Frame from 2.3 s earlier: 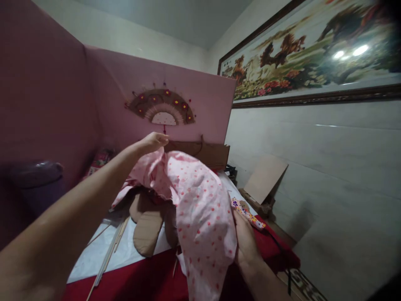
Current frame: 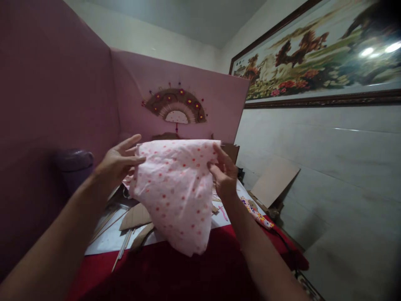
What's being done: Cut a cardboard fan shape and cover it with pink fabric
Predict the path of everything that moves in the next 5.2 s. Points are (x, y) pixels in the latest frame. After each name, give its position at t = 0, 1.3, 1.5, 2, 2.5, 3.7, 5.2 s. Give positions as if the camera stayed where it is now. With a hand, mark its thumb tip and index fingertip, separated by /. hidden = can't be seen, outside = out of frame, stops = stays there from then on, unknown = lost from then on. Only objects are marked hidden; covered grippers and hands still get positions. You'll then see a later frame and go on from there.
pink polka-dot fabric: (175, 184) (165, 200) (164, 202) (164, 199) (171, 208) (167, 192) (167, 191)
semicircular cardboard piece: (136, 217) (136, 217) (136, 217) (132, 216) (137, 206) (170, 230) (169, 230)
left hand: (148, 161)/(142, 137) (147, 204)/(143, 194) (135, 209)/(135, 204) (132, 217)/(138, 203) (120, 211)/(124, 199) (151, 243)/(160, 229) (153, 264)/(158, 261)
right hand: (208, 165)/(212, 147) (199, 209)/(198, 209) (175, 277)/(173, 254) (179, 257)/(175, 260) (192, 261)/(190, 262) (201, 221)/(193, 220) (185, 232)/(186, 223)

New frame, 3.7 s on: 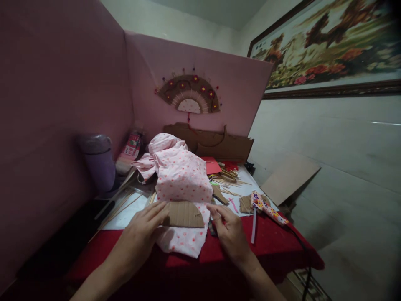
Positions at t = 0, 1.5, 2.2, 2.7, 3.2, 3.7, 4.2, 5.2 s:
pink polka-dot fabric: (179, 180) (179, 179) (182, 187) (182, 175) (178, 173) stops
semicircular cardboard piece: (182, 215) (180, 215) (217, 183) (222, 183) (225, 189) (220, 193) (215, 197) (215, 197)
left hand: (163, 225)/(171, 214) (165, 244)/(170, 242) (176, 217)/(180, 225) (182, 165)/(181, 161) (170, 184)/(163, 182) (169, 184)/(165, 183) (166, 185)/(162, 187) (172, 188)/(167, 186)
right hand: (212, 209)/(204, 208) (195, 218)/(196, 211) (228, 191)/(228, 194) (233, 189)/(230, 193) (231, 192)/(230, 192) (200, 178)/(207, 167) (194, 166)/(193, 168) (197, 158)/(198, 162)

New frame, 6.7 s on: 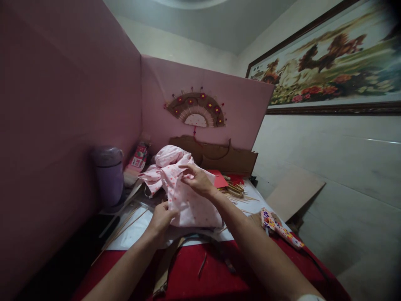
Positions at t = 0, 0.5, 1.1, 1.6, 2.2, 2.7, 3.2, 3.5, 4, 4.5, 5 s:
left hand: (179, 215)/(183, 209) (183, 212)/(184, 204) (180, 212)/(180, 203) (180, 208)/(180, 201) (178, 210)/(180, 203) (178, 212)/(181, 206) unknown
right hand: (184, 178)/(179, 168) (222, 189)/(220, 193) (228, 202)/(225, 205) (226, 201)/(225, 205) (231, 204)/(226, 208) (230, 207)/(227, 215) (229, 207)/(228, 217) (230, 208)/(228, 217) (230, 205)/(226, 208) (230, 202)/(225, 205) (180, 184)/(180, 181)

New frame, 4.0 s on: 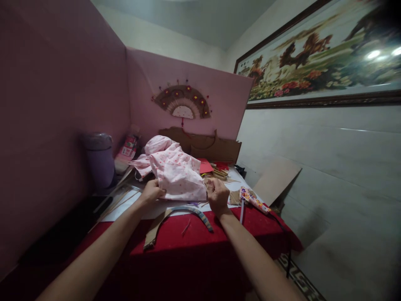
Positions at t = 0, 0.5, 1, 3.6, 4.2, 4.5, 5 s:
pink polka-dot fabric: (175, 170) (174, 170) (167, 170) stops
left hand: (166, 192)/(168, 187) (171, 188)/(170, 186) (162, 173)/(165, 178) unknown
right hand: (210, 181)/(207, 185) (210, 179)/(207, 183) (167, 167)/(167, 166) (167, 166)/(160, 166) (164, 164)/(163, 163) (165, 159)/(161, 155) (170, 159)/(165, 153)

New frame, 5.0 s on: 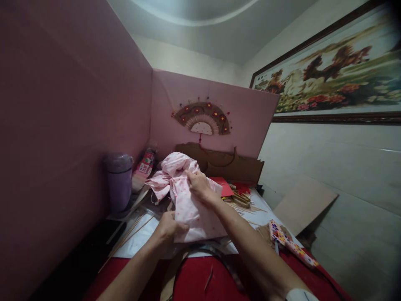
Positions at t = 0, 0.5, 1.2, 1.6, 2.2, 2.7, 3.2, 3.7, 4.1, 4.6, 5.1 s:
pink polka-dot fabric: (187, 196) (187, 196) (192, 194) (194, 193) (195, 196) stops
left hand: (188, 229)/(188, 221) (188, 229)/(187, 221) (192, 212)/(192, 217) (191, 214)/(193, 210) (176, 195)/(177, 196) (179, 185)/(174, 184) (177, 186)/(173, 191) (176, 187)/(170, 188) (180, 194)/(181, 191) (184, 195)/(180, 197) (183, 189)/(178, 194)
right hand: (190, 181)/(184, 172) (185, 179)/(180, 170) (199, 227)/(189, 248) (199, 222)/(194, 218) (201, 226)/(201, 222) (204, 225)/(204, 223) (201, 226)/(200, 226) (204, 226)/(202, 224) stops

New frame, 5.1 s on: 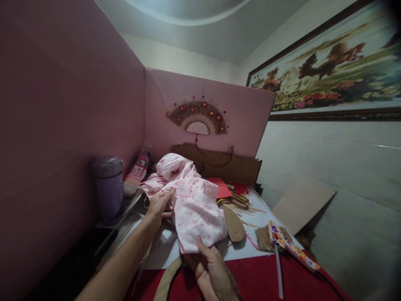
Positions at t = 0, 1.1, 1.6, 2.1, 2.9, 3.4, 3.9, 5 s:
semicircular cardboard piece: (234, 225) (234, 225) (234, 225) (234, 225) (234, 225) (234, 225) (233, 228) (195, 233)
left hand: (178, 192)/(173, 197) (195, 223)/(193, 222) (185, 236)/(184, 225) (184, 233)/(182, 226) (181, 216)/(186, 218) (181, 220)/(182, 223) (186, 243)/(187, 224) (172, 209)/(192, 212)
right hand: (200, 233)/(196, 227) (194, 240)/(196, 235) (214, 207)/(213, 204) (214, 200)/(213, 204) (196, 203)/(192, 195) (234, 195)/(232, 196) (228, 215)/(233, 211) (193, 218)/(189, 212)

